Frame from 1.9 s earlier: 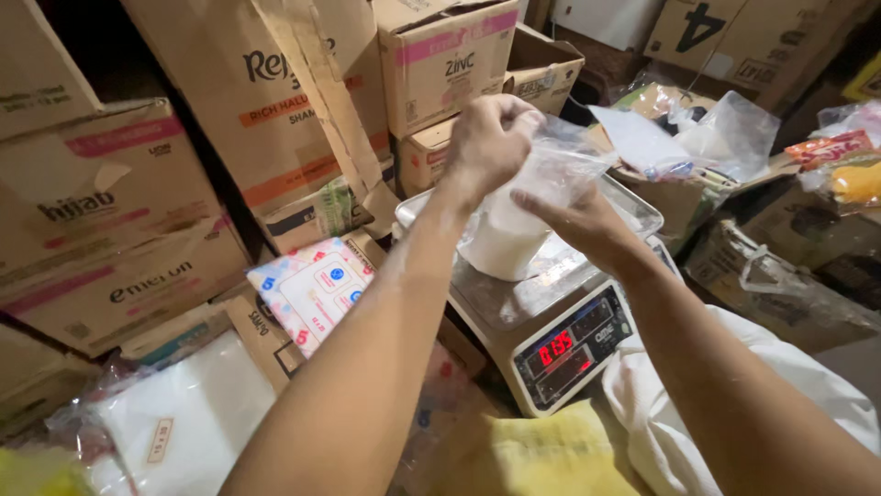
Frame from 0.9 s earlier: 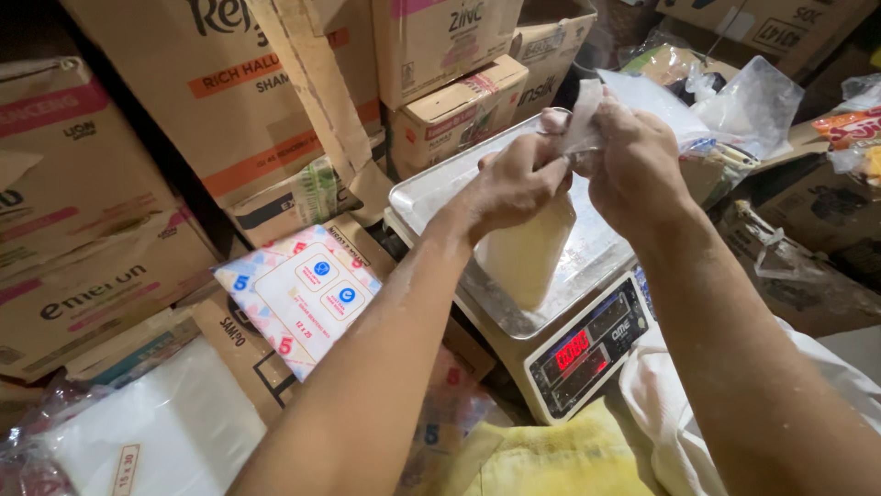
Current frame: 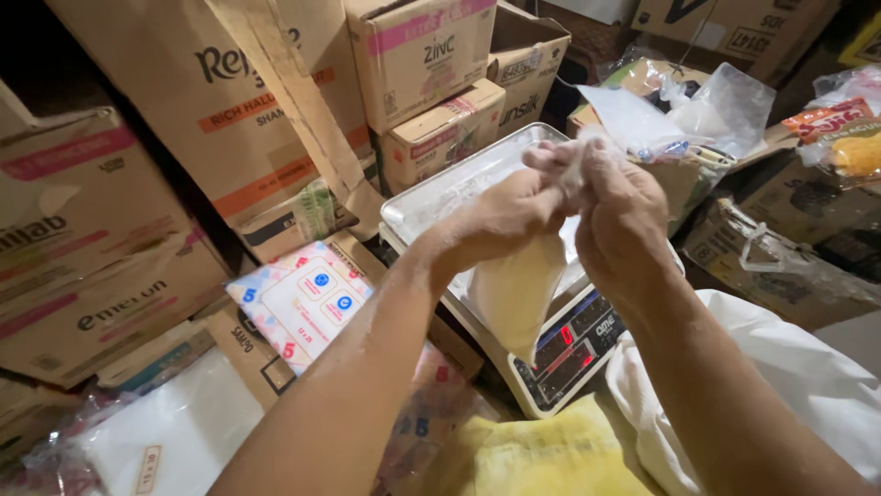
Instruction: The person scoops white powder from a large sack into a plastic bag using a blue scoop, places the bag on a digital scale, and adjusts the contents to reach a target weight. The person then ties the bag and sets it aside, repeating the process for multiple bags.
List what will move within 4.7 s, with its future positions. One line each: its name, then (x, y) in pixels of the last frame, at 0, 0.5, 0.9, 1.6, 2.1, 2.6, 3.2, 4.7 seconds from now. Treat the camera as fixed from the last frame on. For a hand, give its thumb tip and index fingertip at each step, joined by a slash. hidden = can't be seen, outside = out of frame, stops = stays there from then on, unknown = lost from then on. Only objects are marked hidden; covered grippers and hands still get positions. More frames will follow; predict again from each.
clear plastic bag of white powder: (520, 282) (521, 256) (521, 277) (539, 281) (645, 311) (798, 247) (597, 288) (541, 442)
left hand: (563, 188)/(570, 213) (569, 188)/(562, 193) (565, 219)/(561, 214) (574, 200)/(578, 226) (767, 217)/(752, 236) (732, 125)/(687, 133) (583, 200)/(605, 191) (535, 436)/(513, 392)
right hand: (605, 146)/(567, 154) (590, 152)/(572, 179) (555, 218)/(529, 257) (679, 200)/(664, 162) (794, 247)/(725, 226) (655, 218)/(597, 189) (632, 239)/(621, 244) (533, 408)/(529, 402)

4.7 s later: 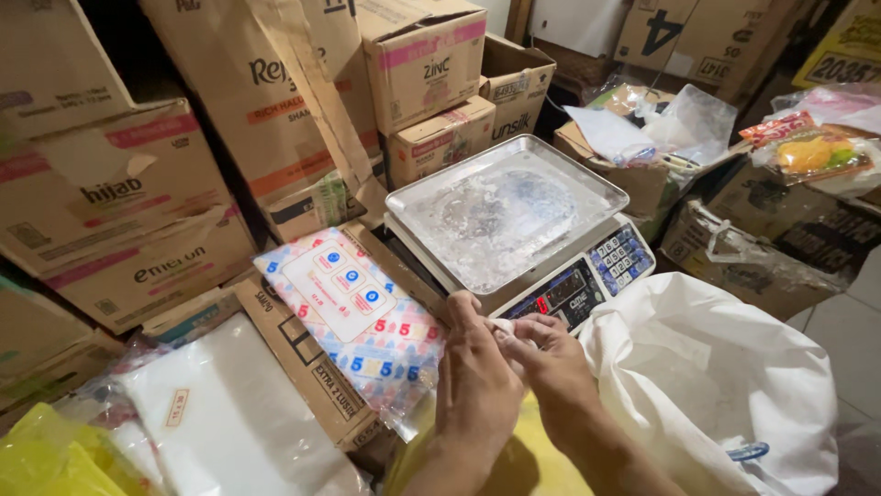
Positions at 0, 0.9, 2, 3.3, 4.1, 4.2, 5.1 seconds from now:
clear plastic bag of white powder: (507, 361) (489, 387) (487, 400) (500, 382) (496, 363) (504, 355) (677, 301)
left hand: (499, 347)/(483, 314) (497, 349)/(476, 302) (496, 326)/(485, 304) (510, 317)/(508, 312) (514, 307)/(518, 330) (519, 286)/(519, 309) (650, 242)/(632, 260)
right hand: (503, 339)/(502, 339) (513, 349)/(504, 326) (524, 355)/(527, 353) (492, 323)/(498, 313) (478, 341)/(484, 315) (479, 371)/(491, 306) (660, 305)/(636, 296)

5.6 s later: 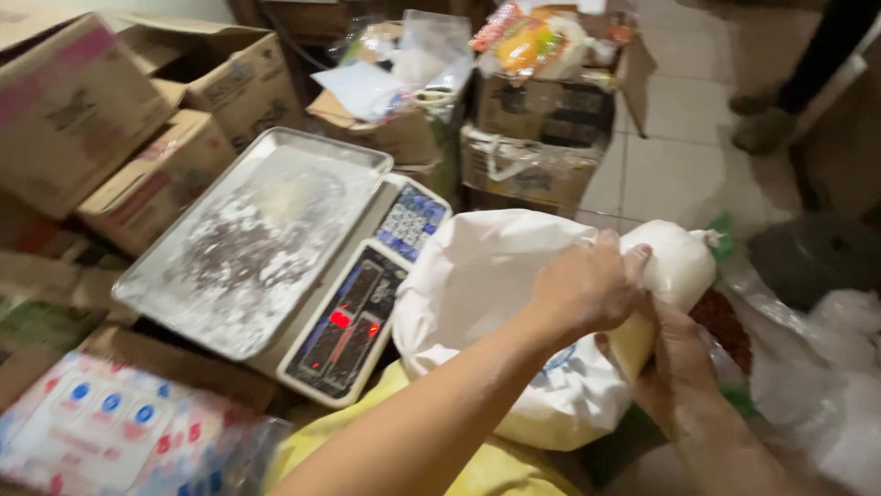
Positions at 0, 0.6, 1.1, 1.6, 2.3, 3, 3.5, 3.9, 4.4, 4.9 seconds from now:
clear plastic bag of white powder: (658, 282) outside outside hidden hidden hidden hidden hidden hidden hidden
clear plastic bag: hidden hidden hidden hidden hidden (212, 490) (225, 493) (253, 476) (297, 445) (369, 372)
left hand: (644, 248)/(609, 256) outside outside/(877, 431) (858, 415)/(847, 387) (528, 352)/(531, 329) outside/(142, 487) outside outside/(235, 494) (236, 443)/(261, 442) (345, 406)/(336, 404)
right hand: (644, 285)/(631, 278) outside outside outside (527, 244)/(541, 220) (219, 480)/(221, 451) (254, 456)/(260, 468) (260, 459)/(264, 456) (327, 419)/(311, 408) (399, 405)/(393, 365)

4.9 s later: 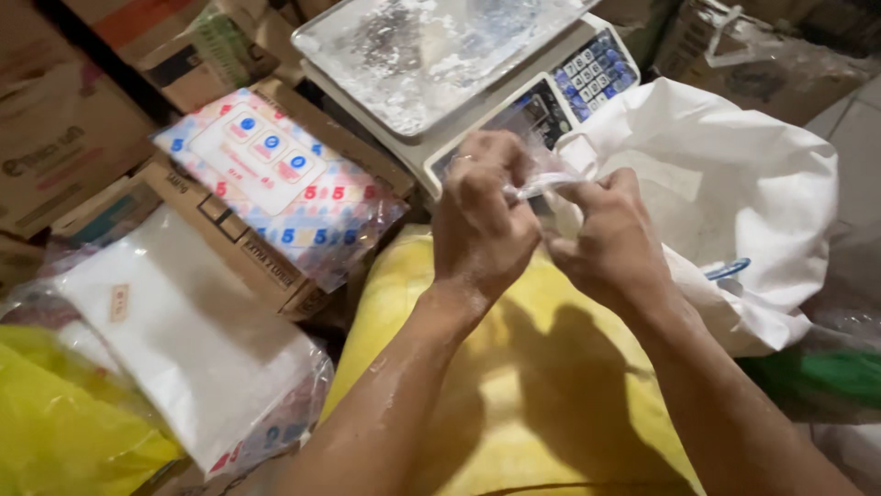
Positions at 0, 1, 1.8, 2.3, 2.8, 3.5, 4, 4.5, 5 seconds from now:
clear plastic bag: (546, 179) (596, 149) (598, 150) (590, 159) (592, 164) (612, 166) (619, 180) (699, 168) (709, 187)
translucent plastic cup: (663, 190) (666, 176) (650, 187) (647, 210) (649, 201) (666, 211) (726, 159) (844, 96) (861, 79)
left hand: (523, 193)/(520, 185) (561, 159)/(570, 130) (564, 160)/(575, 130) (555, 163)/(571, 135) (550, 172)/(569, 143) (586, 152)/(599, 125) (638, 136)/(636, 145) (726, 107)/(733, 106) (757, 106)/(761, 121)
right hand: (549, 232)/(557, 192) (635, 196)/(690, 175) (614, 221)/(633, 218) (651, 207)/(674, 217) (628, 210)/(630, 215) (708, 207)/(703, 203) (814, 143)/(809, 148) outside (831, 66)/outside

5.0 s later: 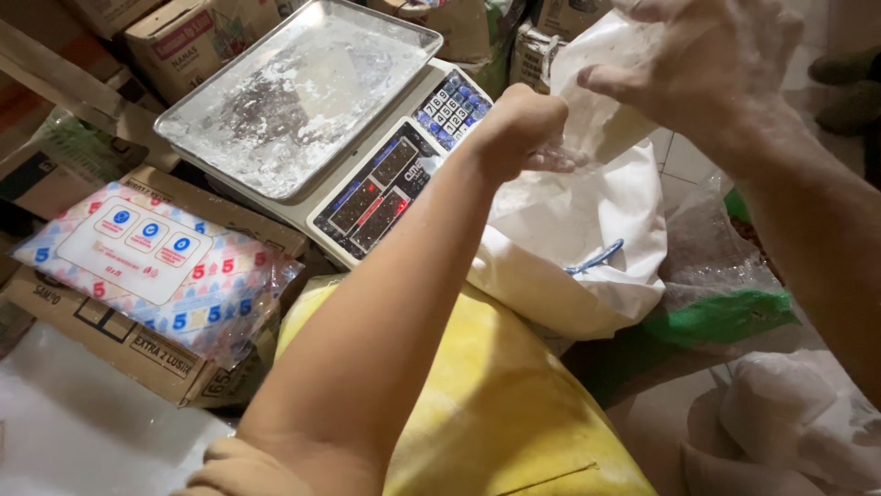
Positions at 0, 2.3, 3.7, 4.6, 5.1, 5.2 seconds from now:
clear plastic bag: (544, 193) (533, 200) (539, 156) (257, 68) (247, 68) (247, 69)
left hand: (555, 122)/(563, 132) (524, 130)/(531, 114) (524, 77)/(527, 90) outside outside/(195, 29) outside/(189, 44)
right hand: (589, 84)/(638, 20) (606, 62)/outside (590, 52)/(586, 34) outside outside outside/(312, 25)

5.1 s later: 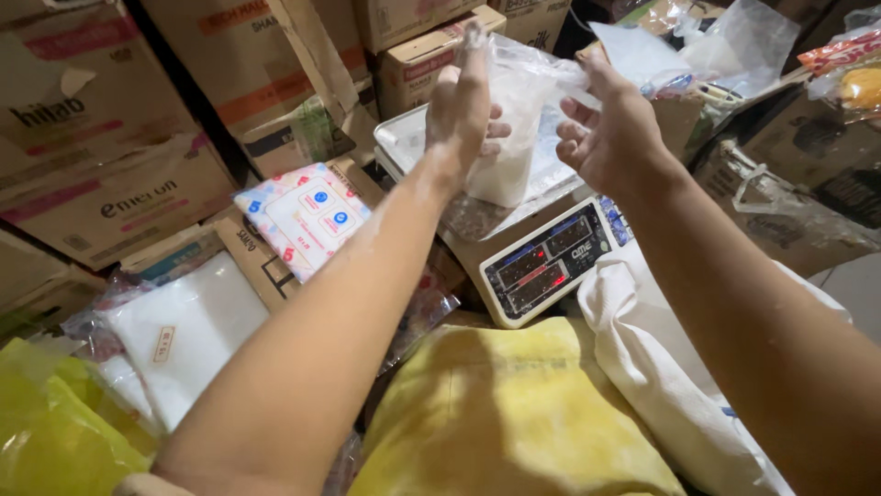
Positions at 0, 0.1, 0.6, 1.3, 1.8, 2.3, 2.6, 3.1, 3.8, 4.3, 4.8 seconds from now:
clear plastic bag: (512, 131) (509, 130) (509, 130) (509, 130) (509, 130) (509, 130) (509, 130) (509, 130) (509, 118) (504, 116) (511, 112)
blue plastic scoop: (728, 412) (728, 412) (728, 412) (728, 412) (709, 405) (694, 400) (688, 350) (701, 306) outside (541, 69) (570, 65)
left hand: (471, 32)/(489, 90) (449, 48)/(477, 99) (476, 184)/(456, 172) (538, 225)/(500, 204) (640, 278)/(627, 248) (574, 236)/(521, 207) (548, 220)/(494, 202) (554, 228)/(506, 207) (512, 163)/(456, 119) (514, 155)/(458, 112) (520, 157)/(468, 108)
right hand: (590, 61)/(574, 80) (601, 88)/(576, 107) (579, 217)/(580, 215) (610, 256)/(612, 245) (701, 424)/(705, 416) (720, 410)/(720, 410) (735, 390)/(722, 371) (734, 355)/(743, 348) (679, 69)/(691, 35) (599, 86)/(615, 74) (651, 71)/(652, 81)

